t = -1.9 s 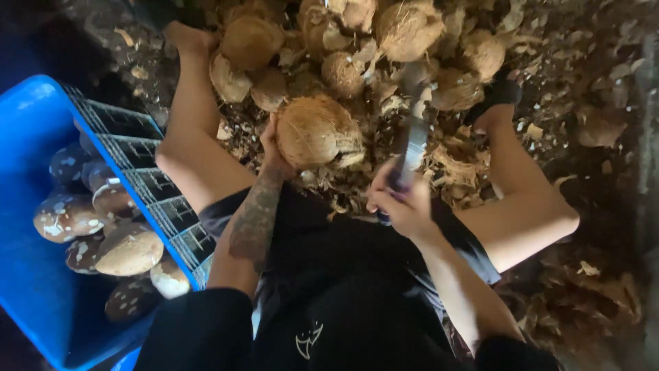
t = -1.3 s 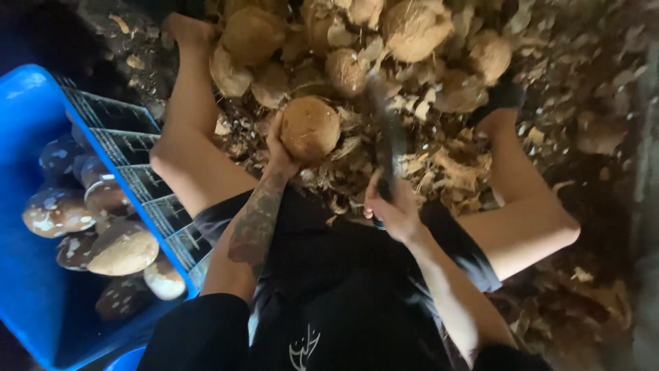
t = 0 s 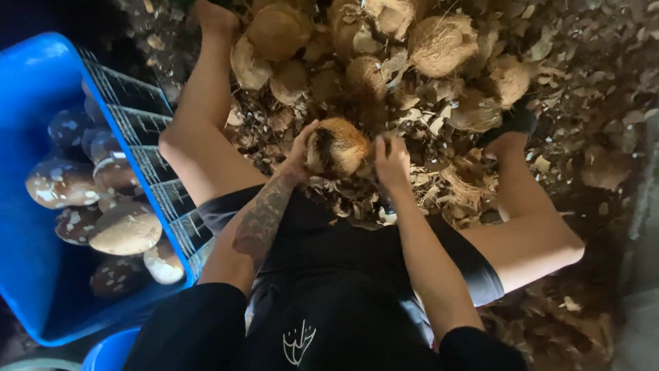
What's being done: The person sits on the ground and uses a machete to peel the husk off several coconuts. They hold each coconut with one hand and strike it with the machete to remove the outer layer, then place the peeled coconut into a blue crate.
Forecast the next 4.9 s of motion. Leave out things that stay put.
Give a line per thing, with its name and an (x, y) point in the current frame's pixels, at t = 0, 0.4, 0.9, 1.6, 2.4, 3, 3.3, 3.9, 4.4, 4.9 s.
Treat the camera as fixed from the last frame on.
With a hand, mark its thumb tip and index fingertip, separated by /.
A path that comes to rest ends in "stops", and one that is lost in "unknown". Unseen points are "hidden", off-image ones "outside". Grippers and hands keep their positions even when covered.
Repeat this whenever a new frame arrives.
brown coconut: (337, 147) (328, 155) (367, 139) (409, 160) (384, 162) (389, 161) (405, 151) (429, 148) (424, 160) (372, 136)
large strip of coconut husk: hidden hidden (401, 145) (489, 118) (461, 113) (469, 117) (501, 100) (560, 88) (553, 89) (500, 142)
left hand: (329, 111)/(331, 127) (320, 128)/(337, 146) (353, 98)/(369, 111) (368, 156)/(403, 128) (391, 143)/(403, 133) (416, 159)/(421, 175) (381, 143)/(410, 157) (420, 125)/(438, 126) (412, 151)/(437, 126) (368, 130)/(393, 132)
right hand: (376, 140)/(379, 140) (347, 117)/(335, 149) (488, 107)/(428, 138) (604, 42)/(522, 93) (449, 155)/(416, 85) (440, 107)/(443, 115) (498, 81)/(493, 104) (530, 90)/(527, 91) (487, 120)/(492, 114) (486, 156)/(519, 156)

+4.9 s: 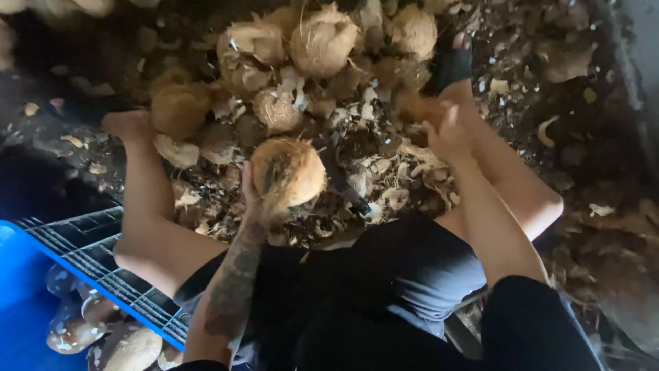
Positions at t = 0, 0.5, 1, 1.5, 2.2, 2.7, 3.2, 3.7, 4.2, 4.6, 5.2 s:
brown coconut: (288, 172) (288, 186) (282, 198) (298, 183) (305, 193) (291, 212) (296, 202) (268, 188) (244, 187) (242, 181) (255, 186)
curved machete: (341, 180) (341, 180) (341, 180) (341, 180) (341, 180) (341, 180) (341, 180) (339, 171) (337, 166) (341, 155) (351, 221)
large strip of coconut husk: (422, 106) (436, 150) stops
small tuft of coconut husk: hidden hidden (291, 161) (317, 145) (348, 132) hidden hidden hidden hidden hidden hidden
left hand: (277, 173)/(310, 155) (269, 176)/(303, 171) (248, 181)/(290, 173) (260, 174)/(296, 163) (266, 179)/(298, 170) (245, 200)/(276, 186) (262, 179)/(284, 171) (222, 173)/(259, 159) (200, 184)/(237, 165) (190, 188)/(219, 164) (217, 180)/(251, 168)
right hand: (423, 122)/(453, 105) (365, 155)/(368, 134) (289, 166)/(286, 171) (295, 162)/(289, 138) (343, 143)/(333, 151) (442, 102)/(464, 89) (369, 147)/(374, 146) (280, 155)/(276, 153) (344, 204)/(359, 184) (339, 176)/(346, 174) (306, 244)/(307, 245)

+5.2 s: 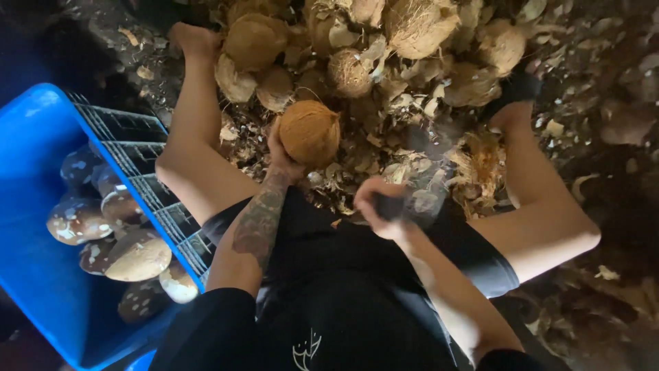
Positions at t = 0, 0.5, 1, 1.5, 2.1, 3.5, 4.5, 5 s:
curved machete: (420, 191) (437, 213) (433, 230) (425, 152) (439, 177) (347, 166) (458, 246) (440, 172)
left hand: (277, 113)/(309, 115) (276, 117)/(301, 116) (278, 114)/(301, 112) (273, 110)/(297, 107) (274, 110)/(297, 109) (285, 114)/(309, 118) (274, 114)/(302, 117) (272, 109)/(294, 107)
right hand: (360, 200)/(361, 202) (359, 217)/(360, 220) (357, 215)/(359, 221) (370, 206)/(374, 208) (364, 219)/(370, 219) (353, 210)/(357, 204) (356, 213)/(357, 214) (359, 223)/(359, 227)

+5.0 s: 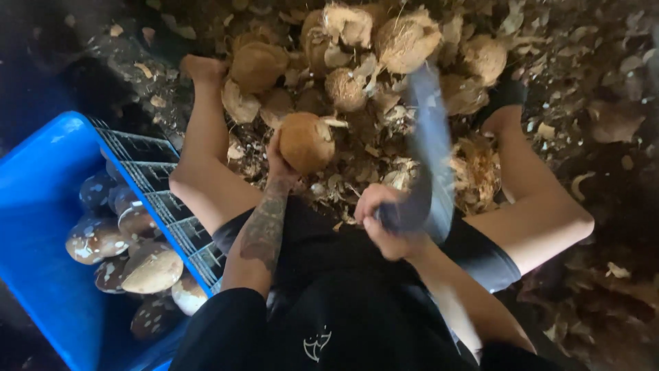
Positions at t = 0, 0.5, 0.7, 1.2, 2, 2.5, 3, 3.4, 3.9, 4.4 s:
brown coconut: (307, 142) (312, 150) (310, 150) (315, 156) (315, 146) (306, 137) (302, 137) (301, 143) (313, 135) (308, 135)
curved machete: (430, 165) (336, 171) (342, 186) (418, 246) (451, 296) (352, 197) (347, 182) (442, 295) (349, 165) (389, 192)
left hand: (275, 127)/(296, 125) (289, 132)/(304, 133) (288, 128)/(306, 130) (296, 130)/(309, 134) (287, 131)/(310, 131) (281, 132)/(295, 126) (271, 131)/(290, 123) (271, 127)/(294, 118) (278, 131)/(301, 124) (278, 124)/(297, 123)
right hand: (360, 219)/(360, 223) (348, 226)/(352, 232) (346, 209)/(349, 210) (358, 220)/(359, 219) (362, 241)/(363, 235) (342, 227)/(352, 234) (348, 230)/(352, 239) (364, 230)/(366, 234) (330, 202)/(333, 197) (357, 199)/(360, 202)

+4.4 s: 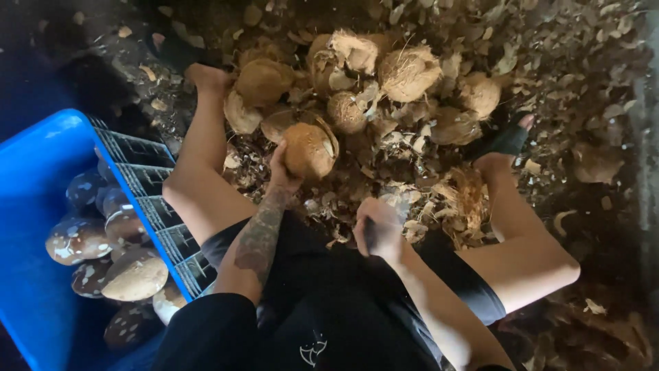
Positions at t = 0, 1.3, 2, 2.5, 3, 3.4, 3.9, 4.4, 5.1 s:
brown coconut: (309, 150) (319, 161) (316, 162) (310, 163) (309, 160) (307, 159) (304, 158) (309, 165) (302, 160)
curved machete: (386, 214) (354, 196) (347, 193) (344, 191) (429, 254) (386, 183) (365, 176) (359, 182) (352, 190)
left hand: (280, 138)/(299, 138) (290, 137)/(319, 138) (289, 140)/(315, 147) (288, 140)/(305, 146) (284, 143)/(305, 145) (275, 137)/(297, 132) (268, 147)/(295, 143) (276, 143)/(302, 142) (268, 149)/(287, 149)
right hand: (354, 219)/(357, 222) (351, 249)/(353, 248) (352, 234)/(353, 231) (350, 227)/(353, 220) (358, 223)/(364, 222) (367, 223)/(369, 232) (361, 232)/(362, 234) (353, 238)/(353, 241) (361, 238)/(360, 238)

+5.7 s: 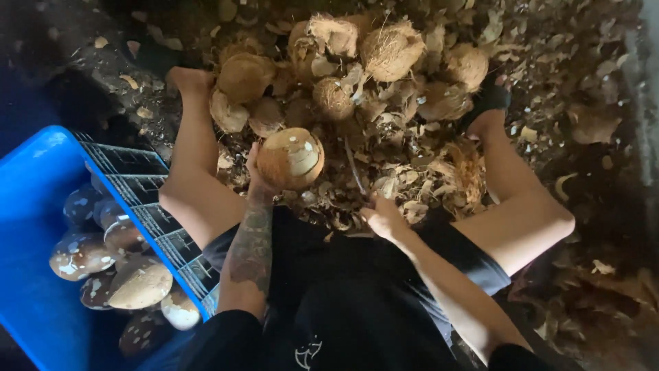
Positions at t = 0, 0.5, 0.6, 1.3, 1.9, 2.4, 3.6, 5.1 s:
brown coconut: (290, 159) (293, 153) (292, 156) (293, 149) (303, 149) (192, 159) outside outside
curved machete: (356, 175) (356, 185) (363, 174) (357, 164) (369, 147) (321, 189) outside (200, 365)
left hand: (256, 140)/(277, 137) (258, 140)/(273, 144) (250, 140)/(271, 138) (257, 135)/(282, 129) (262, 136)/(291, 131) (135, 190)/(157, 149) outside outside
right hand: (363, 214)/(365, 221) (354, 212)/(358, 218) (364, 212)/(367, 218) (359, 216)/(355, 222) (368, 195)/(368, 206) (342, 250)/(347, 259) (245, 358)/(261, 345) (246, 345)/(246, 346)

